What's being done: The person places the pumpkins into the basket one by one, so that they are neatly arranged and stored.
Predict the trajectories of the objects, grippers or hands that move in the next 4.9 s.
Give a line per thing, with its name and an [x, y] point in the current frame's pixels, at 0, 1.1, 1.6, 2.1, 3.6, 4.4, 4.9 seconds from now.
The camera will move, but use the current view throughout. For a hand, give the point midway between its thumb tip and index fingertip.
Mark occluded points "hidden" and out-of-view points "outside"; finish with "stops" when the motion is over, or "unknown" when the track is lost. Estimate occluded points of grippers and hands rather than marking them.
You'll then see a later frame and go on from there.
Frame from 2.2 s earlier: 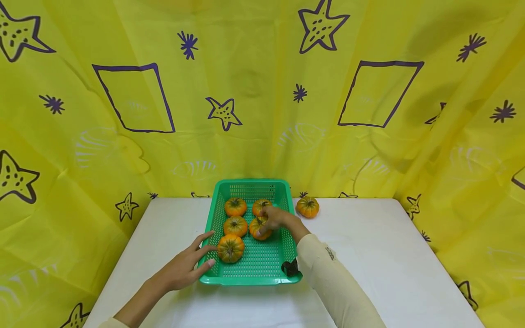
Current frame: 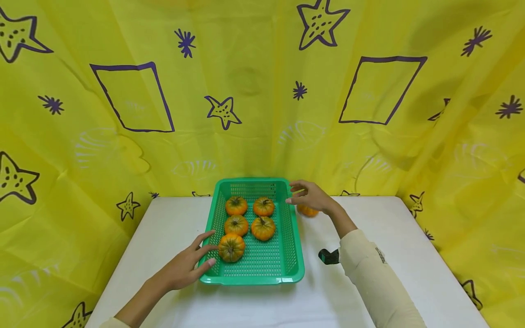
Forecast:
small orange pumpkin: [308, 208] [308, 205] [309, 206] [309, 207] [299, 188] [282, 192] [272, 200]
right hand: [293, 193] [314, 201] [313, 204] [314, 205] [305, 185] [287, 189] [275, 197]

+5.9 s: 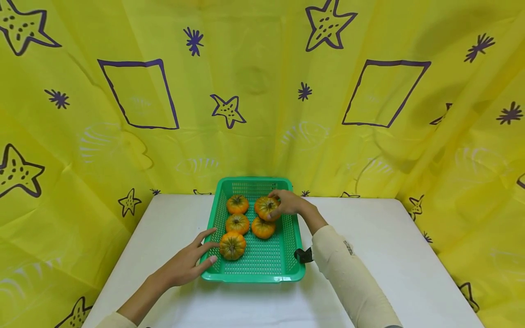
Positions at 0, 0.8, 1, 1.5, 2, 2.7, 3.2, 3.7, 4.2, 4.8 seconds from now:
small orange pumpkin: [268, 208] [265, 203] [264, 202] [264, 205] [264, 206] [264, 209] [266, 210] [266, 211] [266, 217] [266, 223]
small orange pumpkin: [263, 228] [263, 228] [263, 228] [263, 228] [263, 228] [263, 230] [263, 232] [263, 233] [263, 238] [263, 243]
right hand: [271, 207] [268, 201] [267, 200] [267, 204] [266, 204] [267, 207] [269, 209] [270, 210] [269, 214] [268, 220]

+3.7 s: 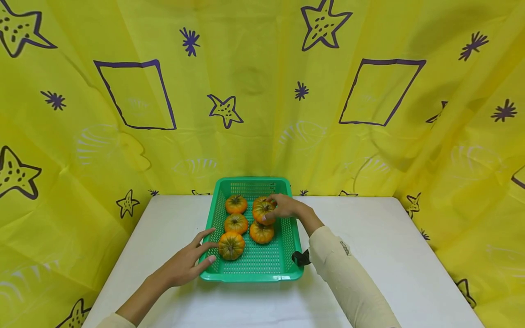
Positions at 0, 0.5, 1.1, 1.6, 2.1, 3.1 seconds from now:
small orange pumpkin: [264, 210] [264, 216] [264, 223] [264, 218] [264, 220] [262, 224]
small orange pumpkin: [262, 232] [261, 237] [262, 243] stops
right hand: [268, 210] [267, 214] [266, 219] [267, 215] [267, 217] [266, 222]

